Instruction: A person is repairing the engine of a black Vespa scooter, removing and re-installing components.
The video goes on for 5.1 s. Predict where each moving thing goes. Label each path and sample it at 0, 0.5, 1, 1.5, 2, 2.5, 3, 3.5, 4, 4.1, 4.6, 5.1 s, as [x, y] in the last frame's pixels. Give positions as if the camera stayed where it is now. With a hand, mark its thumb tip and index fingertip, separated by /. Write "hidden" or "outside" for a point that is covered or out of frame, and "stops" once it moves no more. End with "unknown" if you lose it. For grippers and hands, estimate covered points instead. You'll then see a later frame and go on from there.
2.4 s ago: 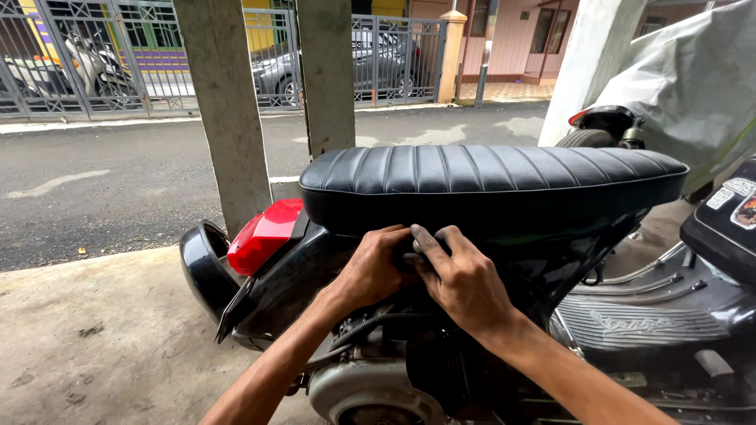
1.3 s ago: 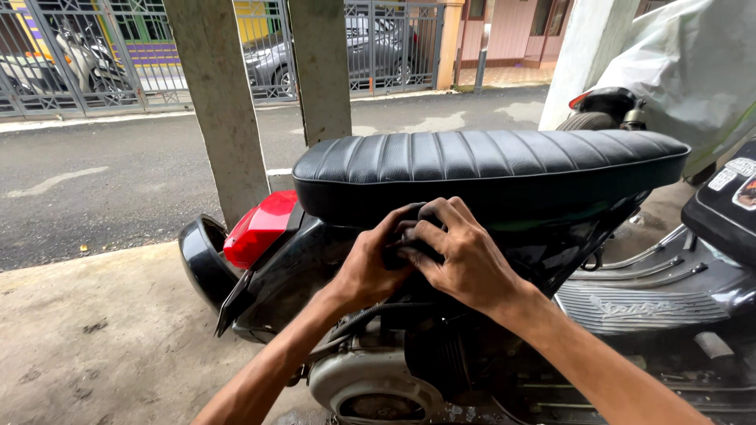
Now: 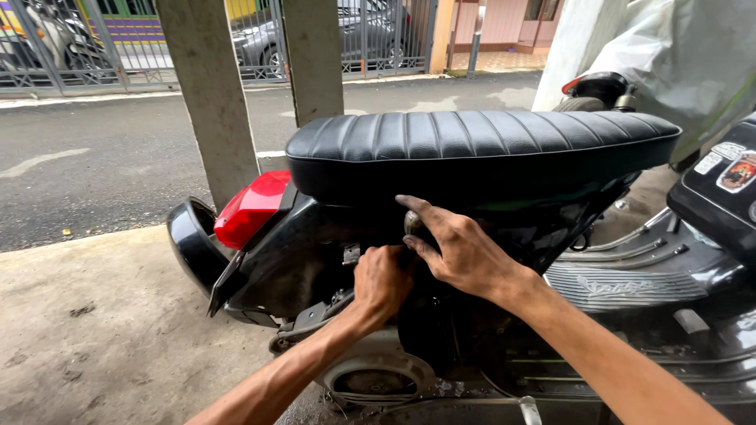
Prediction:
right hand: [407, 236]/[396, 197] [401, 237]/[391, 201] [396, 235]/[392, 200] [386, 224]/[391, 217] [382, 229]/[393, 214] [388, 223]/[380, 219] [393, 228]/[405, 215] [385, 225]/[393, 222] [386, 226]/[393, 219] [390, 221]/[391, 212] [391, 232]/[407, 219] [394, 229]/[399, 221]

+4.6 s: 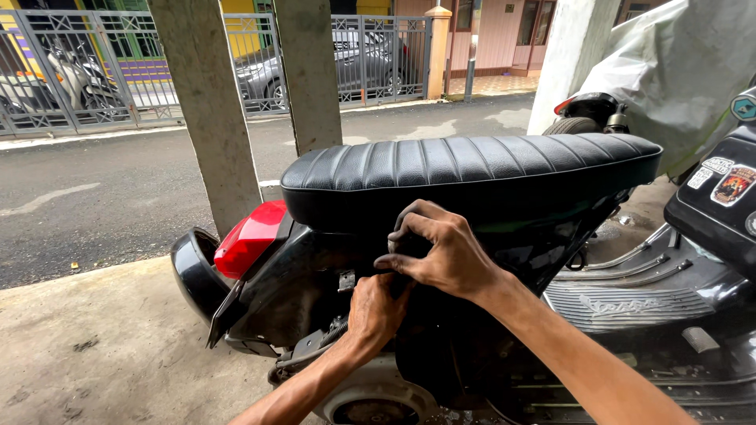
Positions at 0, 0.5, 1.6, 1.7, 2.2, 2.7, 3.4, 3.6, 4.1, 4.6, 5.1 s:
right hand: [380, 258]/[395, 245] [384, 255]/[387, 247] [384, 254]/[384, 234] [382, 258]/[384, 240] [378, 249]/[383, 244] [381, 247]/[386, 238] [387, 251]/[382, 244] [386, 249]/[382, 243] [394, 250]/[397, 237] [387, 255]/[385, 238] [391, 250]/[396, 241]

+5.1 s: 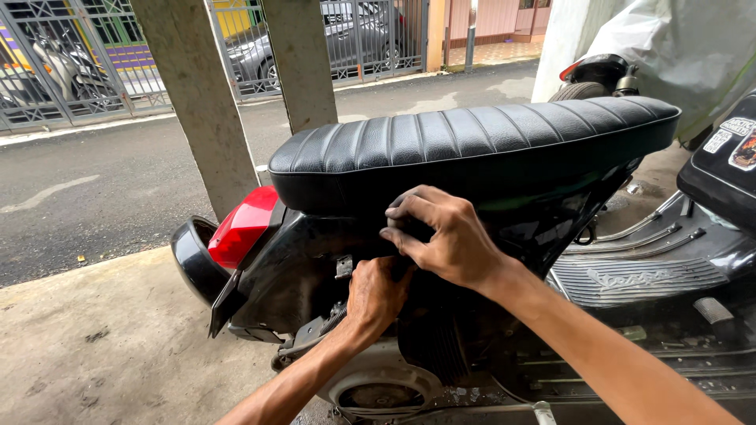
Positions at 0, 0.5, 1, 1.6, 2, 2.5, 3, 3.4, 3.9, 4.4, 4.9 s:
right hand: [386, 231]/[391, 221] [374, 240]/[379, 223] [379, 232]/[374, 220] [386, 234]/[382, 220] [372, 239]/[380, 217] [380, 232]/[377, 223] [373, 236]/[377, 224] [374, 234]/[372, 222] [377, 233]/[372, 223] [381, 234]/[376, 227] [376, 233]/[378, 223]

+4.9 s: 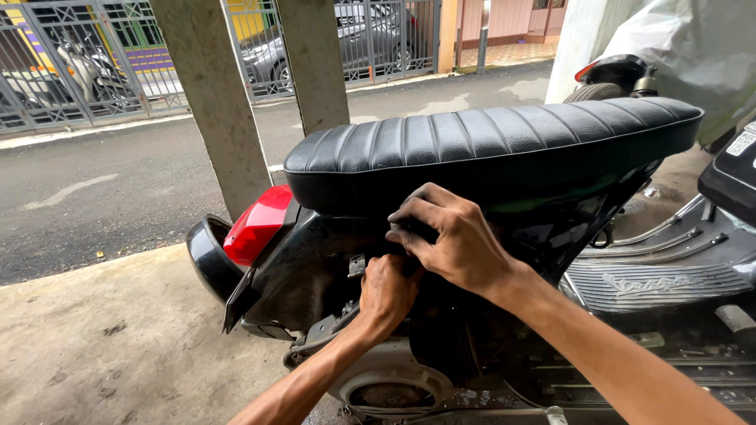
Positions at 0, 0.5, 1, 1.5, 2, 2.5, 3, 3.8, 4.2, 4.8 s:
black-handled screwdriver with metal cap: [406, 230] [410, 224] [405, 229] [403, 230] [412, 229] [403, 229] [408, 225] [405, 232] [414, 228] [424, 223]
left hand: [419, 269]/[418, 272] [424, 265]/[422, 271] [420, 264]/[419, 272] [420, 266]/[418, 273] [422, 267]/[418, 269] [419, 269]/[414, 275] [420, 264]/[411, 276] [425, 265]/[418, 275] [422, 268]/[418, 271] [437, 266]/[428, 268]
right hand: [391, 232]/[393, 222] [395, 228]/[399, 219] [384, 232]/[389, 220] [390, 233]/[384, 220] [395, 228]/[396, 219] [398, 232]/[387, 213] [401, 223]/[407, 216] [407, 226]/[405, 222] [425, 224]/[417, 220] [426, 220]/[426, 213]

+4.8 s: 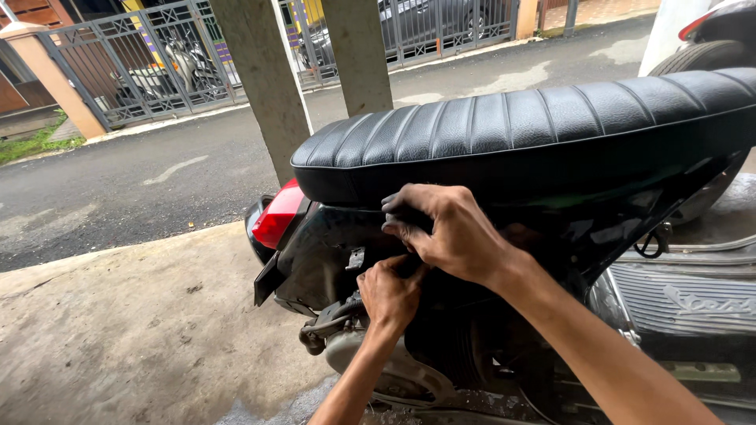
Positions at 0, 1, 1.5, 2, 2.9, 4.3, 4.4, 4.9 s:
black-handled screwdriver with metal cap: [404, 222] [389, 231] [395, 227] [383, 232] [386, 227] [381, 228] [383, 230] [383, 234]
left hand: [429, 264]/[422, 265] [413, 269]/[411, 277] [417, 268]/[415, 275] [416, 266]/[412, 279] [415, 268]/[414, 276] [415, 274]/[414, 274] [412, 275]/[413, 274] [408, 273]/[408, 280]
right hand: [385, 223]/[384, 216] [372, 237]/[372, 216] [378, 224]/[372, 220] [364, 234]/[361, 222] [364, 229]/[364, 218] [359, 235]/[356, 223] [361, 233]/[352, 223] [355, 245]/[356, 225]

